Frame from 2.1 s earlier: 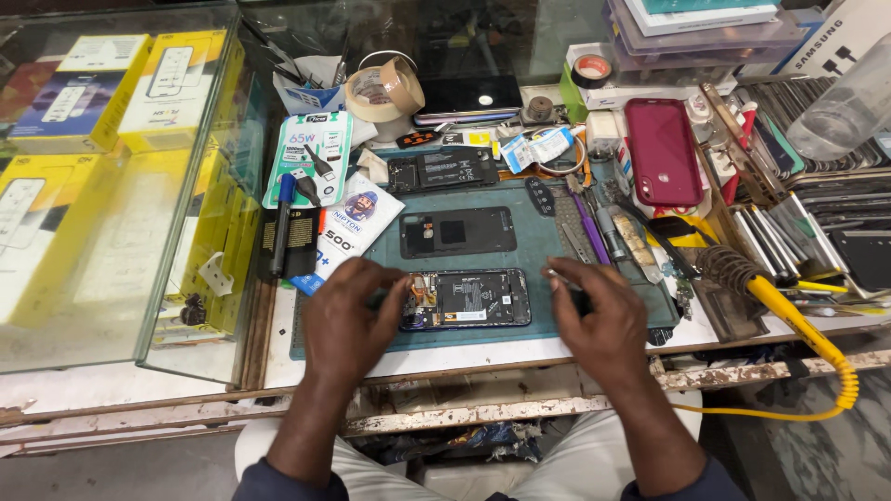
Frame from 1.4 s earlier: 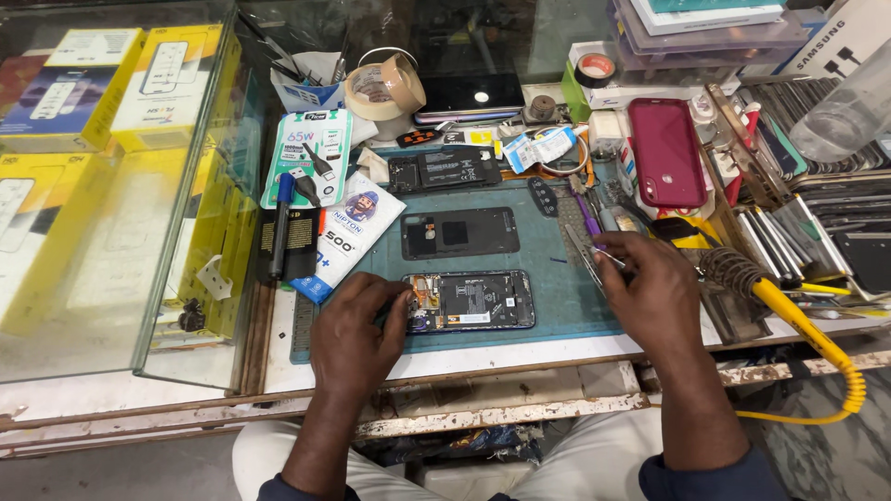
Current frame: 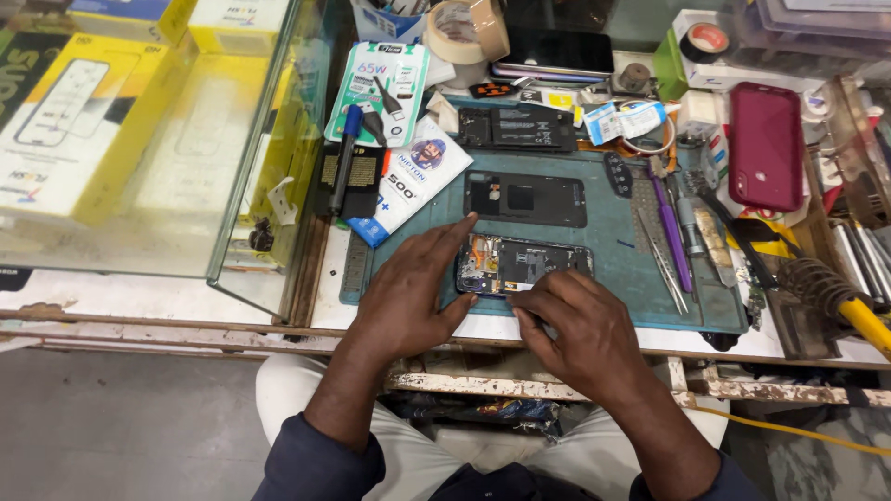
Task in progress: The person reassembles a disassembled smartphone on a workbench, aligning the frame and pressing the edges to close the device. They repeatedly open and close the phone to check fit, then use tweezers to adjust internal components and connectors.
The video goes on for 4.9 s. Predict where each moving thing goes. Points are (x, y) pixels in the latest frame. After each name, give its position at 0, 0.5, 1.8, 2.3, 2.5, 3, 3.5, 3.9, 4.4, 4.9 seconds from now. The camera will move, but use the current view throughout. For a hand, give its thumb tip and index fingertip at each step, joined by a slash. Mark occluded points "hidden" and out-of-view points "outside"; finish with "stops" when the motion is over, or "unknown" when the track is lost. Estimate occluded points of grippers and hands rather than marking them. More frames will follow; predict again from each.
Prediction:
small silver pry blade: (507, 296) (506, 295) (501, 296) (500, 297) (498, 298) (517, 294) (494, 292) (518, 293) (660, 266) (660, 267)
left hand: (466, 303)/(468, 212) (471, 299)/(466, 218) (470, 300)/(466, 224) (470, 301)/(466, 224) (471, 301)/(468, 225) (476, 297)/(467, 218) (480, 292)/(465, 216) stops
right hand: (518, 315)/(518, 299) (517, 315)/(519, 299) (510, 306)/(515, 295) (513, 306)/(518, 298) (514, 310)/(518, 298) (548, 303)/(528, 290) (501, 304)/(512, 290) (524, 294)/(536, 291) (631, 268)/(637, 260) (632, 266)/(635, 259)

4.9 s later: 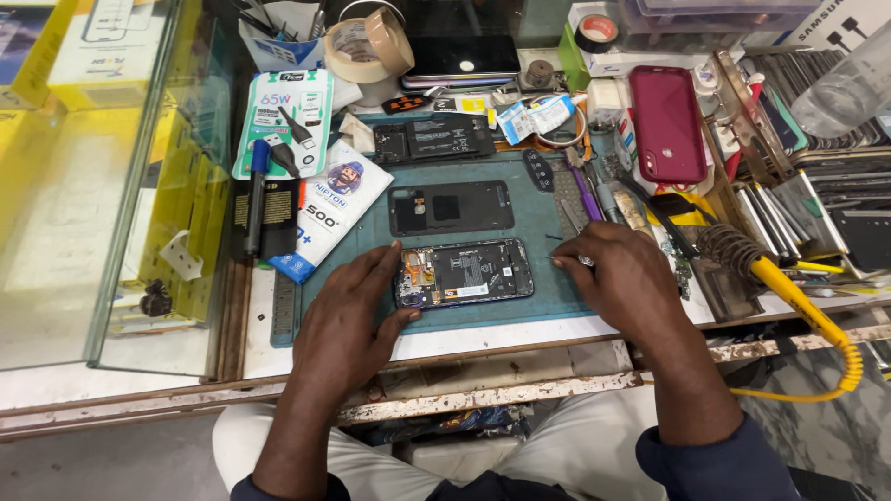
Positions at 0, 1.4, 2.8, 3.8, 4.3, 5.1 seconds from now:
small silver pry blade: (585, 260) (584, 260) (592, 198) hidden hidden hidden
tiny blue phone side button: (553, 237) (553, 237) (553, 237) (553, 237) (542, 224) (509, 265)
right hand: (559, 264)/(561, 256) (565, 269)/(570, 259) (592, 207)/(585, 185) (556, 232)/(564, 225) (556, 230)/(560, 222) (559, 239)/(565, 231)

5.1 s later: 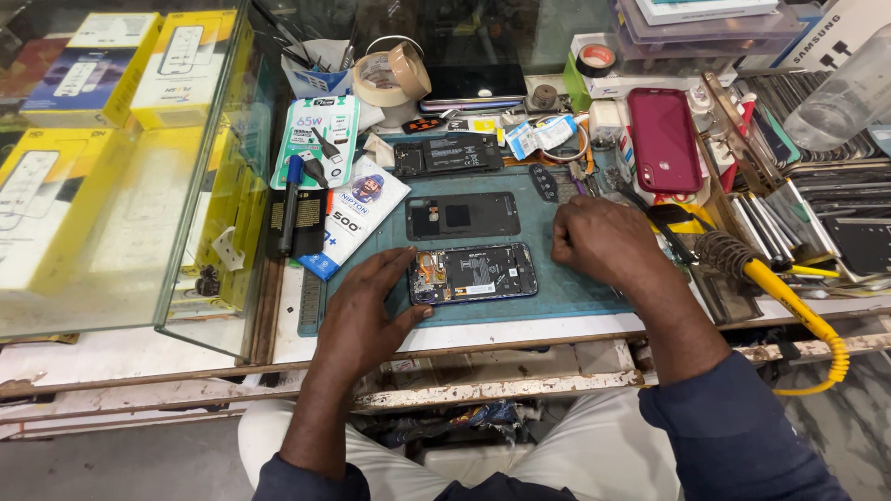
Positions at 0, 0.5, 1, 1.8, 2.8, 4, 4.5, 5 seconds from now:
tiny blue phone side button: (514, 262) (490, 289) (468, 301) (473, 335) (467, 333) (477, 347) stops
left hand: (427, 314)/(410, 249) (477, 312)/(476, 292) (462, 309)/(463, 302) (466, 340)/(467, 331) (463, 339)/(460, 331) (473, 349)/(480, 355) stops
right hand: (563, 242)/(568, 235) (505, 306)/(511, 294) (478, 313)/(481, 305) (483, 351)/(484, 337) (476, 348)/(482, 335) (486, 367)/(481, 336) stops

